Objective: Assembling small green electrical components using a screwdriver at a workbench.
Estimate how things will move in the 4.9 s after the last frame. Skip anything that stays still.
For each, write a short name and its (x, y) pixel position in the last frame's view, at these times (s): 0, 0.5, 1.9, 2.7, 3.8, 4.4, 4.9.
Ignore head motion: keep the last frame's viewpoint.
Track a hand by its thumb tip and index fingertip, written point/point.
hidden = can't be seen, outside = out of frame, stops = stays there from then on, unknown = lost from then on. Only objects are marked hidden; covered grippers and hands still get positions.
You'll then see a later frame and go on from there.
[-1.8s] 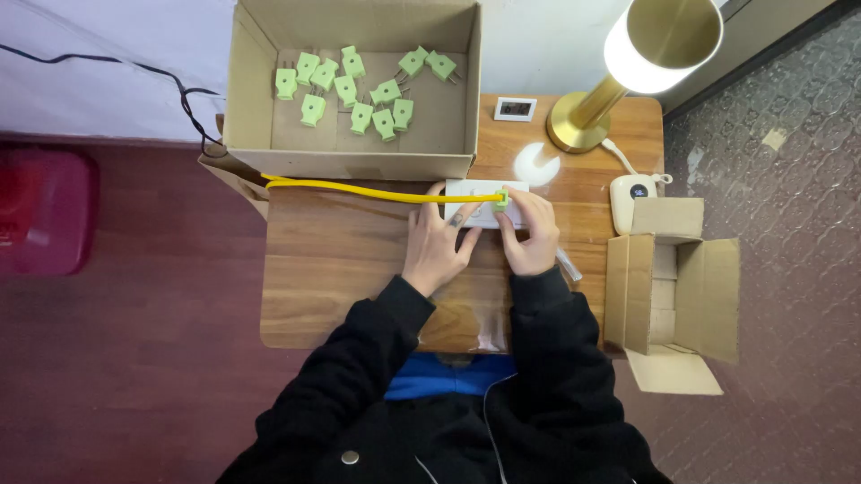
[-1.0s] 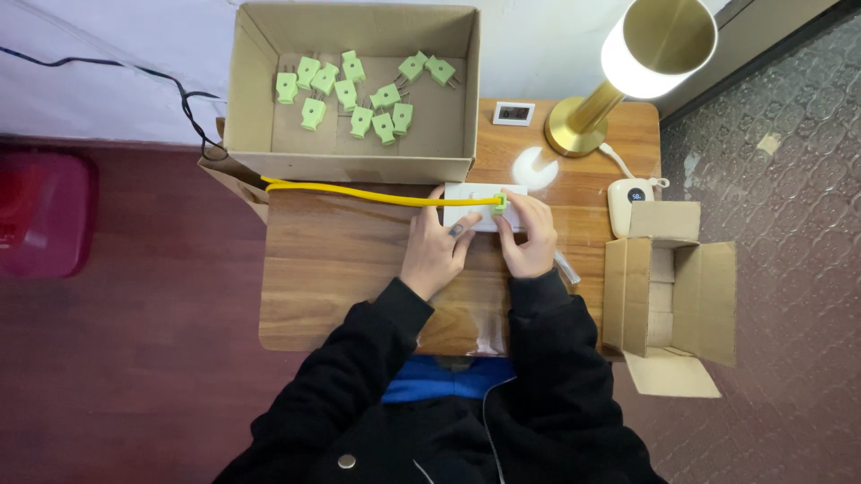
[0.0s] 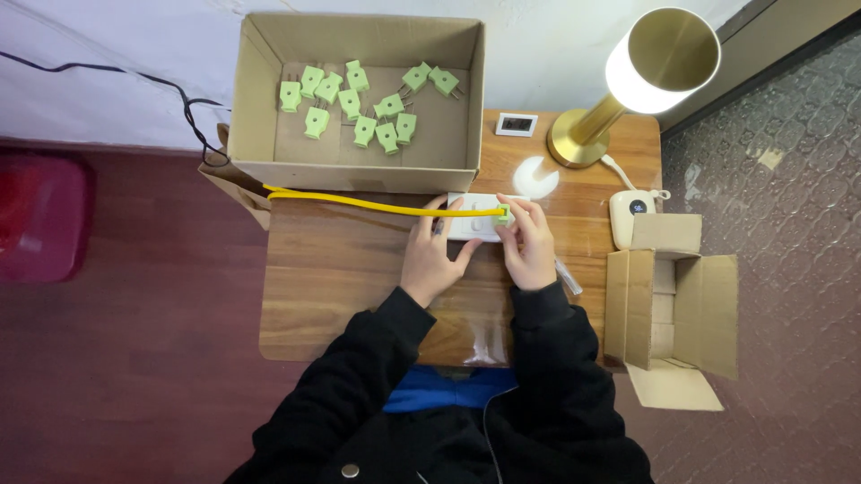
green plug body: (504, 214) (503, 213) (478, 293) stops
yellow cable: (386, 207) (385, 208) (343, 249) stops
clear-handled screwdriver: (566, 276) (566, 276) (566, 276) (555, 260) (509, 275) (506, 273) (491, 277)
left hand: (480, 240)/(460, 199) (480, 240)/(459, 198) (476, 305)/(480, 293) (486, 297)/(477, 278) stops
right hand: (500, 222)/(500, 195) (498, 218)/(495, 203) (478, 299)/(474, 278) (560, 267)/(570, 268) (494, 272)/(517, 279) (491, 268)/(515, 279) (480, 275)/(491, 277)

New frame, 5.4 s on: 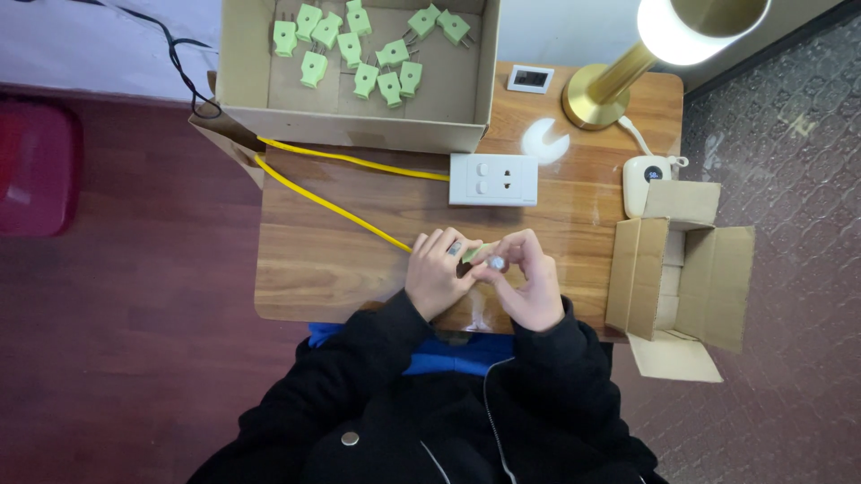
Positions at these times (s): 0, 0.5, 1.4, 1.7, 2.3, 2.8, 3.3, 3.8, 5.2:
clear-handled screwdriver: (492, 261) (495, 249) (504, 250) (504, 263) (504, 260) (504, 242) stops
right hand: (472, 267)/(495, 255) (492, 255)/(488, 230) (503, 251)/(488, 244) (477, 271)/(506, 244) (478, 267)/(502, 248) (501, 249)/(491, 223) (511, 245)/(488, 230) (498, 256)/(496, 249) (493, 251)/(488, 235)

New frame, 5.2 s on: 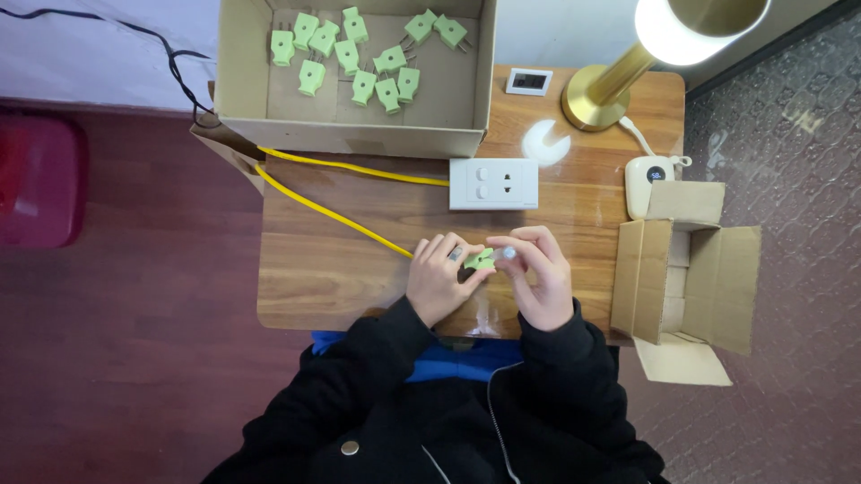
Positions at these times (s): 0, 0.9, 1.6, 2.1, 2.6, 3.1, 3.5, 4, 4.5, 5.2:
green plug cover: hidden hidden hidden hidden hidden hidden (480, 271) (486, 267) (501, 240) (516, 240)
clear-handled screwdriver: (503, 254) (586, 248) (566, 226) (568, 233) stops
left hand: (490, 268)/(480, 251) (490, 271)/(478, 250) (482, 272)/(480, 250) (490, 269)/(483, 246) (482, 287)/(479, 264) (476, 288)/(478, 254) (458, 273)/(454, 271) stops
right hand: (495, 257)/(490, 241) (583, 255)/(594, 255) (563, 264)/(564, 249) (518, 267)/(511, 255) (509, 269)/(504, 259) (485, 282)/(487, 261) (488, 284)/(487, 261) (488, 279)/(493, 255) (506, 252)/(509, 231) (521, 249)/(517, 237)

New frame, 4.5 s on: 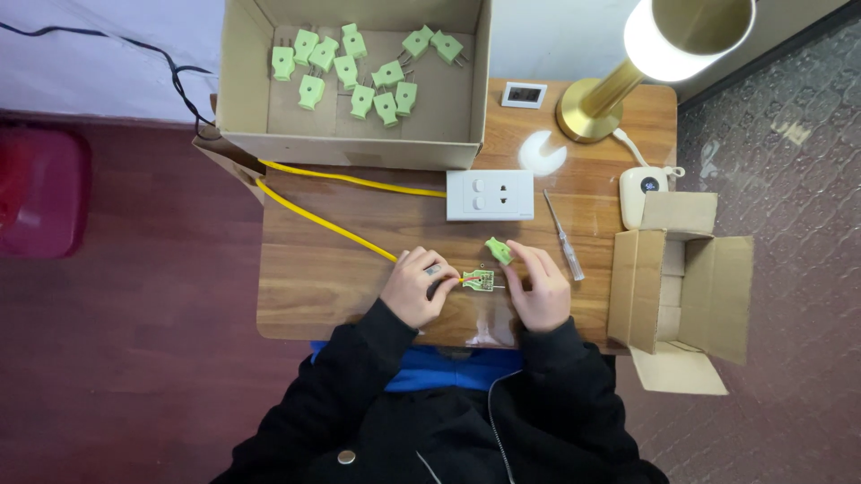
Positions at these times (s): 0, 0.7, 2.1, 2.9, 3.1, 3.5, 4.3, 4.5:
green plug cover: (499, 250) (513, 250) stops
right hand: (504, 262)/(507, 241) (519, 259)/(514, 247) (505, 273)/(503, 275) (501, 282)/(499, 277) (496, 286)/(497, 283) (496, 286)/(497, 284) (497, 282)/(495, 271) (490, 291)/(493, 270)

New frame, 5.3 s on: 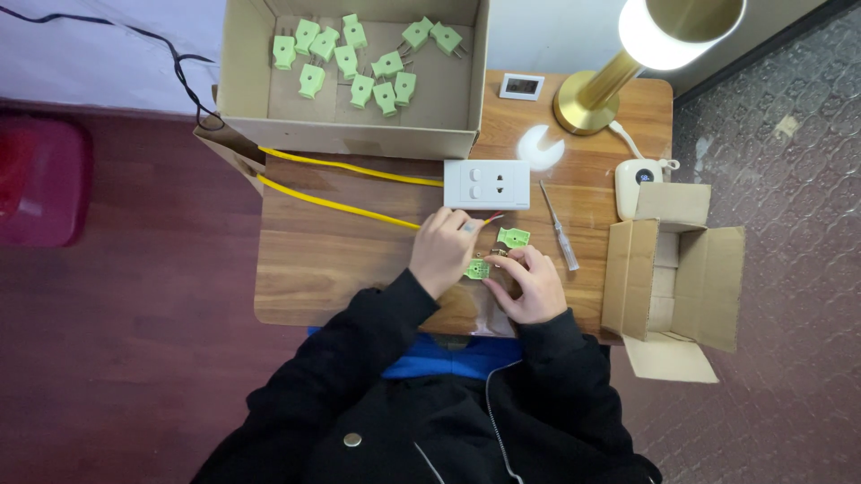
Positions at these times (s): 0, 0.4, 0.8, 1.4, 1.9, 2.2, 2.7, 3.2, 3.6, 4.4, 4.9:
metal plug prong: hidden hidden hidden (499, 264) (500, 262) (487, 273) stops
left hand: (476, 231)/(477, 230) (465, 232)/(471, 223) (458, 232)/(467, 223) (470, 283)/(470, 257) stops
right hand: (485, 279)/(488, 258) (485, 281)/(489, 259) (486, 280)/(487, 258) (508, 269)/(506, 264) (503, 265)/(505, 265) (489, 273)/(491, 271) (484, 276)/(485, 272) (505, 266)/(501, 261) (512, 255)/(512, 255) (493, 262)/(494, 262) (481, 269)/(482, 264)

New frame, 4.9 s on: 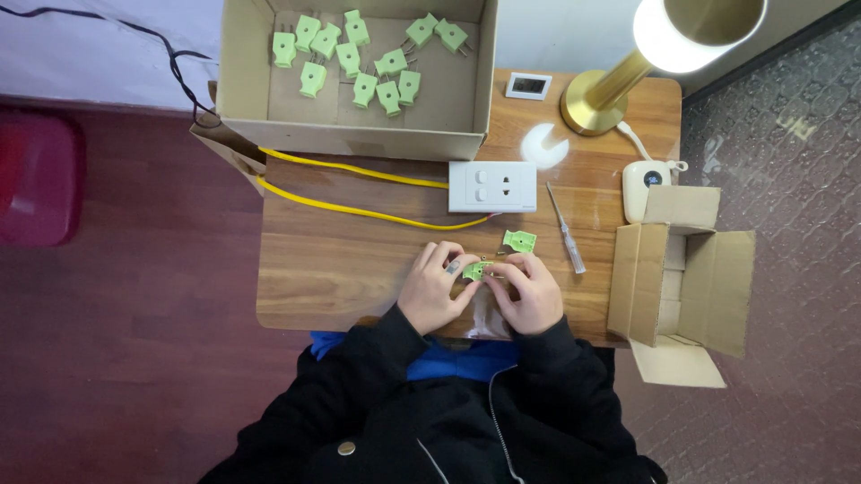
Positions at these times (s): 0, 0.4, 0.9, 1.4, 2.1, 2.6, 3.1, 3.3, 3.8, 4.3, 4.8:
green plug cover: (519, 241) (519, 241) (518, 241) (530, 258) (529, 257) (483, 272) stops
left hand: (477, 285)/(478, 262) (479, 282)/(478, 261) (480, 281)/(478, 260) (479, 283)/(478, 261) (478, 282)/(479, 259) (473, 287)/(480, 254) (473, 286)/(479, 254) (474, 288)/(479, 257) (476, 283)/(480, 276) (473, 271)/(478, 263) (482, 255)/(476, 261)
right hand: (488, 274)/(489, 269) (503, 266)/(505, 252) (528, 250)/(527, 236) (536, 266)/(540, 251) (525, 270)/(540, 252) (484, 286)/(487, 261) (486, 281)/(483, 259) (485, 280)/(483, 260) (496, 285)/(493, 274) (491, 286)/(492, 265) (490, 285)/(491, 265)

